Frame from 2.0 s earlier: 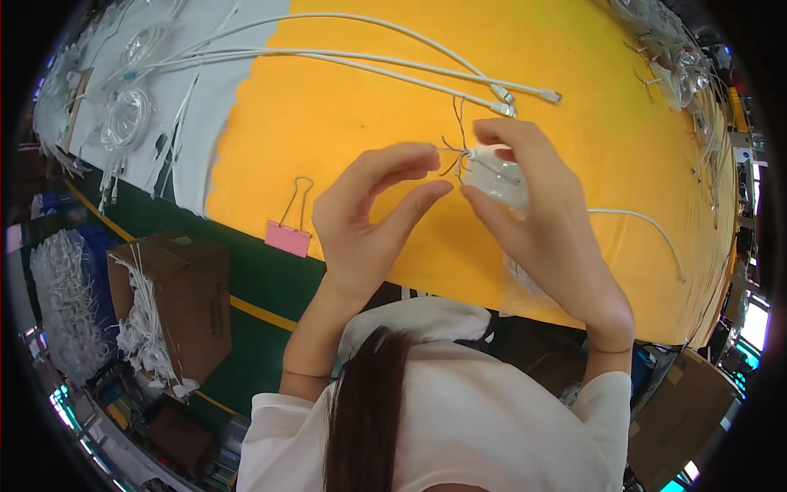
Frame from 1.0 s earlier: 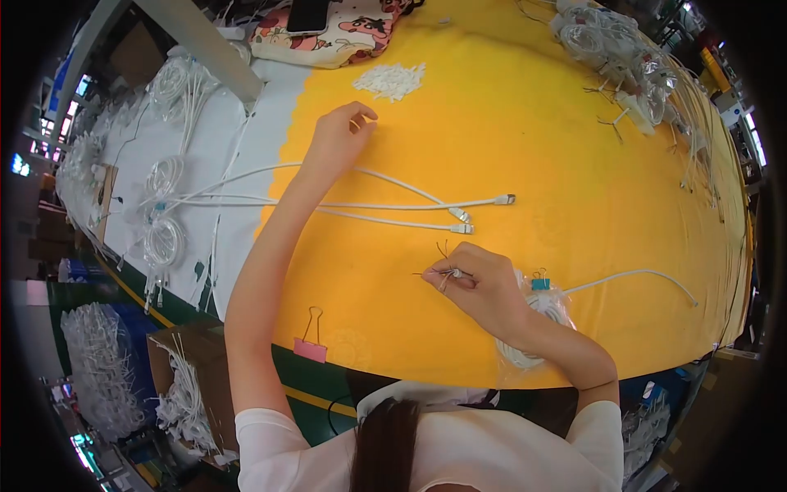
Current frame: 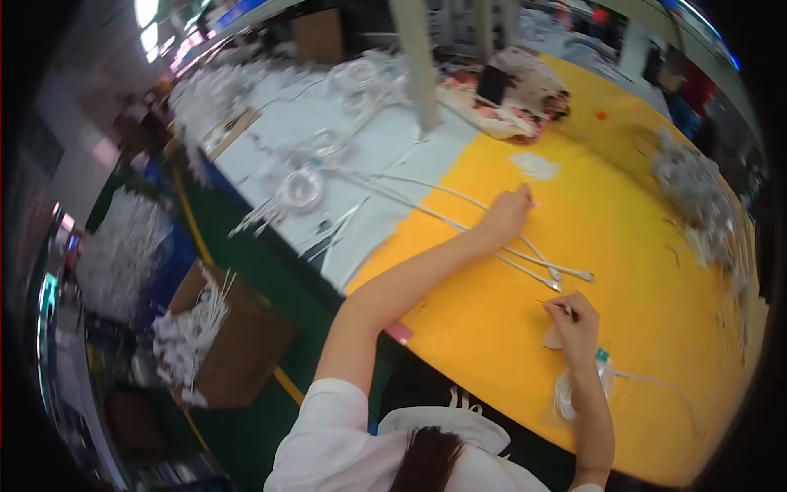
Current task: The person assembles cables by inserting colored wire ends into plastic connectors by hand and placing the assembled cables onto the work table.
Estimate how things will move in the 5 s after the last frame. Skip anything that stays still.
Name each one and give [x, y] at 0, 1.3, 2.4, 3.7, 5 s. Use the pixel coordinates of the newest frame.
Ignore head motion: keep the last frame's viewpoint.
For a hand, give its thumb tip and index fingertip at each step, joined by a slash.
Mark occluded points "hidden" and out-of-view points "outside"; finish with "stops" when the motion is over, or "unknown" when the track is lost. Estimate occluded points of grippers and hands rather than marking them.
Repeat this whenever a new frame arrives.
white cable with colored wire ends: [568, 310] [566, 330] [561, 333] stops
left hand: [532, 205]/[526, 201] [513, 317]/[514, 310] [517, 326]/[521, 317] [518, 331]/[521, 320] [522, 327]/[531, 304]
right hand: [551, 308]/[555, 309] [542, 337]/[548, 330] [536, 339]/[543, 333] [532, 338]/[538, 335] [530, 342]/[540, 324]

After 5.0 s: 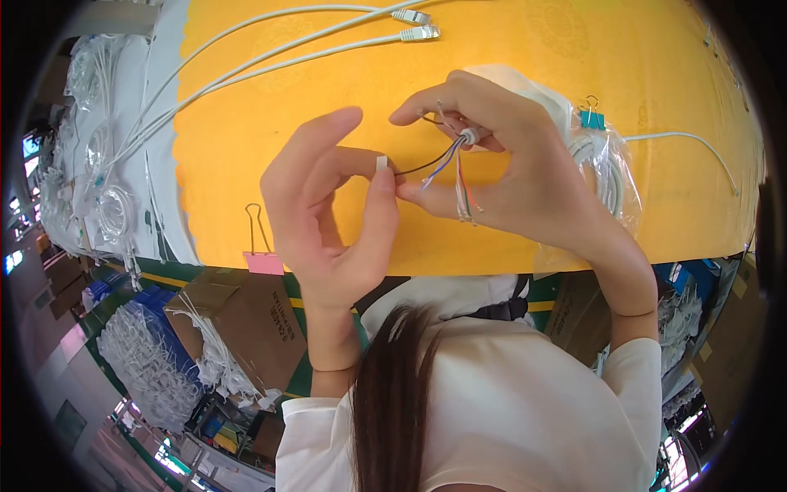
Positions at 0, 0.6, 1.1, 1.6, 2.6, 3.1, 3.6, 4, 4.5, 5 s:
white cable with colored wire ends: [469, 137] [471, 137] [480, 148] [486, 142] [499, 142] [493, 145] [484, 142] [460, 154] [493, 139] [488, 144]
small white plastic connector: [382, 164] [390, 164] [392, 168] [404, 186] [391, 161] [387, 155] [389, 152] [393, 160] [400, 171] [399, 171]
left hand: [380, 174]/[349, 127] [377, 173]/[374, 117] [381, 179]/[362, 160] [368, 164]/[390, 160] [389, 171]/[398, 155] [380, 165]/[387, 149] [381, 165]/[383, 149] [438, 157]/[417, 102] [374, 162]/[383, 149] [389, 159]/[389, 147]
right hand: [426, 183]/[420, 136] [424, 186]/[419, 121] [425, 175]/[422, 148] [431, 160]/[432, 153] [450, 163]/[456, 156] [441, 168]/[450, 162] [440, 168]/[441, 162] [429, 171]/[418, 130] [439, 162]/[440, 147] [437, 162]/[438, 151]

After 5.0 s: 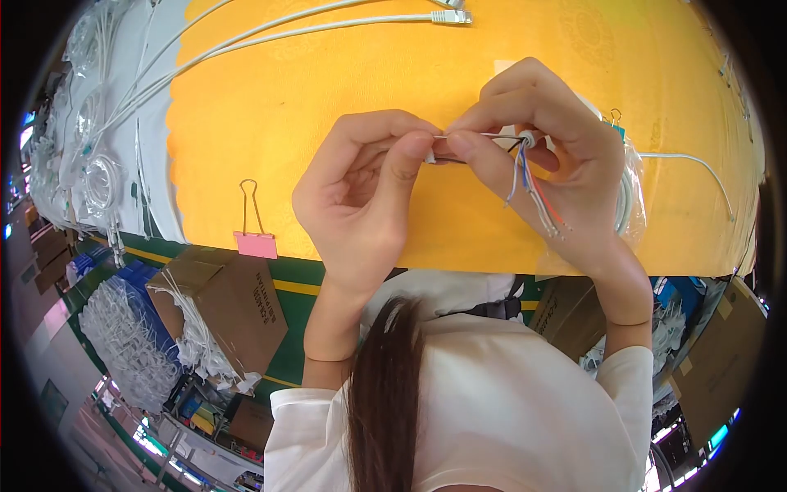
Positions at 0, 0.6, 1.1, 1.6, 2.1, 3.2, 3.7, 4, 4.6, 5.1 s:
white cable with colored wire ends: [528, 139] [533, 141] [529, 139] [528, 138] [519, 131] [521, 118] [529, 135] [537, 135] stops
small white plastic connector: [429, 156] [423, 133] [421, 131] [422, 132] [418, 119] [430, 155] [424, 127] [429, 134] stops
left hand: [420, 141]/[421, 128] [415, 141]/[423, 116] [411, 134]/[423, 114] [412, 134]/[427, 115] [412, 129]/[415, 105] [431, 150]/[481, 129] [419, 149]/[397, 123] [427, 148]/[423, 96] [425, 143]/[425, 98] [427, 143]/[432, 99]
right hand: [469, 151]/[472, 139] [480, 153]/[486, 142] [477, 156]/[477, 140] [473, 156]/[476, 144] [458, 151]/[460, 126] [497, 160]/[482, 64] [469, 161]/[464, 127] [484, 148]/[486, 131] [486, 150]/[489, 134] [479, 155]/[483, 139]

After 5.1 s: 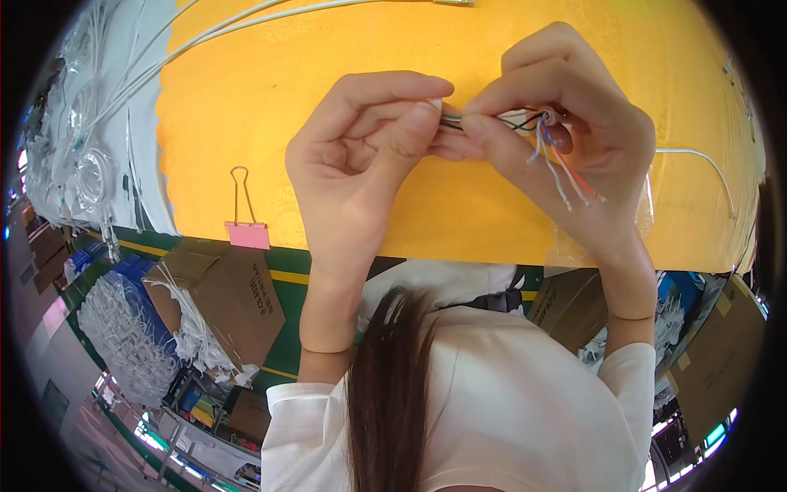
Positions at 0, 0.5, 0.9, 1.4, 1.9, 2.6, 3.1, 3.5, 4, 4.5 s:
white cable with colored wire ends: [548, 117] [535, 106] [533, 116] [554, 112] [546, 115] [552, 117] [546, 115] [544, 114] [540, 107] [549, 111]
small white plastic connector: [435, 107] [425, 100] [423, 113] [447, 132] [438, 130] [437, 121] [436, 114] [432, 112] [433, 104] hidden
left hand: [431, 121]/[435, 75] [425, 115]/[399, 67] [483, 143]/[479, 109] [428, 123]/[426, 95] [417, 119]/[425, 101] unknown
right hand: [487, 136]/[492, 119] [481, 126]/[478, 98] [480, 137]/[473, 87] [492, 124]/[489, 107] [482, 126]/[479, 106] [496, 127]/[506, 115] [490, 135]/[494, 117] [487, 128]/[486, 117] [472, 122]/[474, 104] [486, 125]/[485, 99]

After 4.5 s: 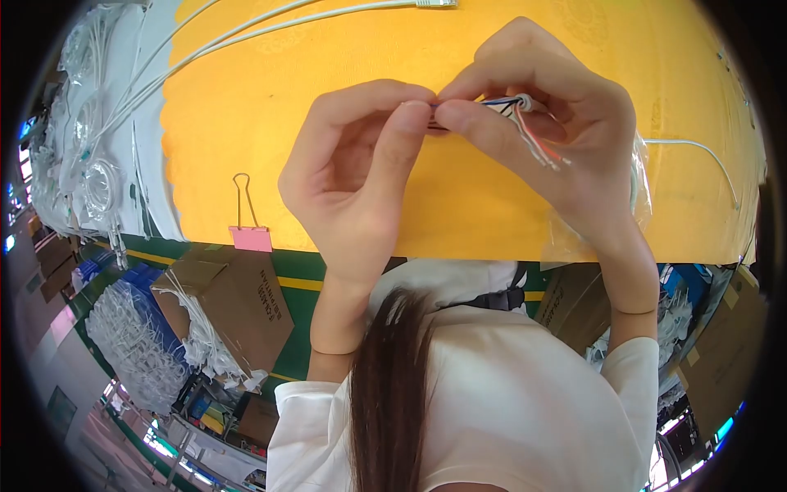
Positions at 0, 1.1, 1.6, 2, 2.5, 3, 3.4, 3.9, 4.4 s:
white cable with colored wire ends: [523, 103] [530, 105] [536, 109] [531, 109] [522, 100] [524, 97] [532, 103] stops
small white plastic connector: hidden [419, 113] [426, 114] [422, 115] [421, 111] [420, 107] [419, 104] [434, 126] [429, 111]
left hand: [410, 121]/[402, 93] [407, 121]/[411, 83] [406, 114]/[409, 81] [406, 121]/[408, 91] [416, 109]/[404, 77] [434, 123]/[425, 95] [415, 121]/[402, 76] [409, 121]/[423, 87] [417, 127]/[411, 86]
right hand: [464, 121]/[459, 97] [482, 118]/[485, 104] [485, 125]/[489, 111] [480, 129]/[480, 114] [460, 121]/[456, 85] [474, 142]/[467, 46] [463, 120]/[458, 89] [473, 124]/[478, 95] [476, 132]/[492, 105]

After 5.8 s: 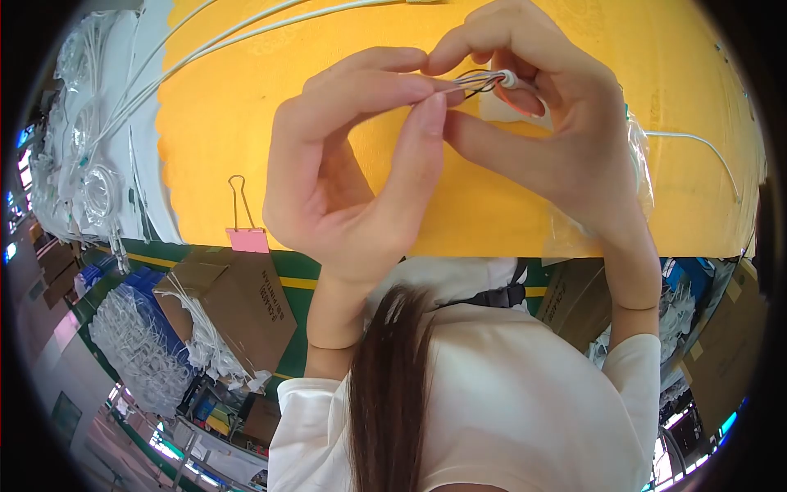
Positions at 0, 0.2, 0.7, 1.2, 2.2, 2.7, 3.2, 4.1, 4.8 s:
white cable with colored wire ends: [508, 79] [507, 79] [511, 93] [522, 93] [521, 89] [507, 85] [510, 94] [521, 95] [507, 94]
small white plastic connector: hidden hidden hidden [406, 101] [411, 102] [399, 94] [404, 100] [411, 112] [404, 122]
left hand: [422, 108]/[405, 77] [443, 116]/[418, 57] [381, 103]/[369, 82] [411, 118]/[386, 78] [407, 118]/[394, 82] [472, 104]/[434, 38] [406, 111]/[402, 86] [403, 125]/[389, 95] [387, 129]/[384, 106]
right hand: [472, 133]/[455, 51] [469, 132]/[458, 54] [460, 134]/[452, 61] [473, 125]/[470, 93] [461, 121]/[465, 90] [446, 108]/[440, 58] [456, 121]/[454, 97] [465, 131]/[475, 102] [457, 128]/[451, 91]

